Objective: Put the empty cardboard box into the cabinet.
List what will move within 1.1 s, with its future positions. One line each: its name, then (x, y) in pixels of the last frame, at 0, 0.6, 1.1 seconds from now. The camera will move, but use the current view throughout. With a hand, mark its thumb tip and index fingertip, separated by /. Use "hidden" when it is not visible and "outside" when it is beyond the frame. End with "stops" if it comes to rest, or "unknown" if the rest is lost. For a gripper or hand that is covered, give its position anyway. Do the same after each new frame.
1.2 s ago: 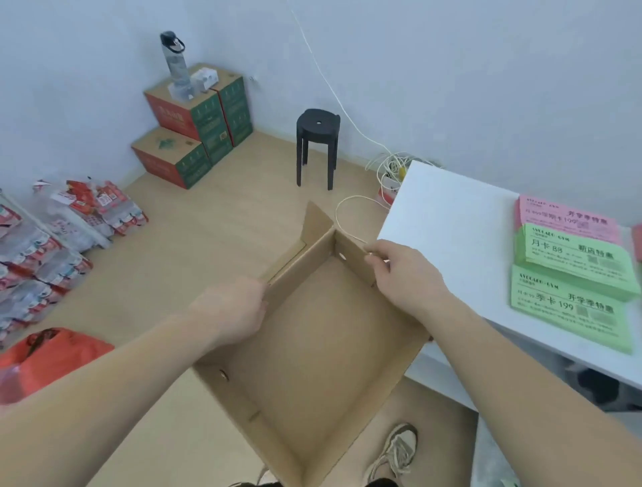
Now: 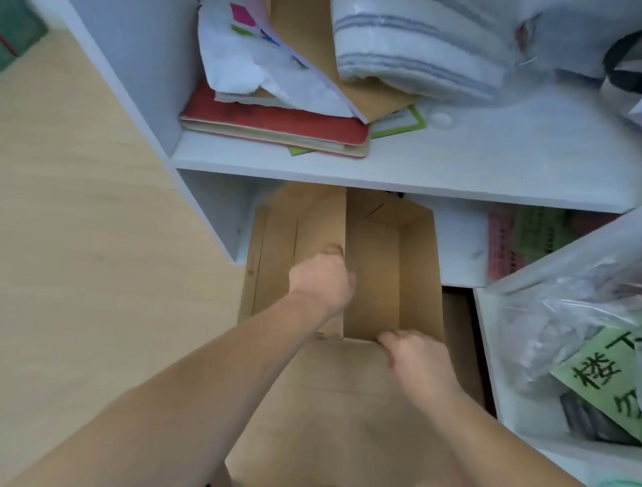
open brown cardboard shoebox: (346, 266) (340, 241) (338, 224)
left hand: (345, 268)/(328, 258) (339, 281)/(337, 268) (315, 278)/(316, 244)
right hand: (398, 369)/(386, 359) (377, 307)/(380, 287) (353, 301)/(355, 262)

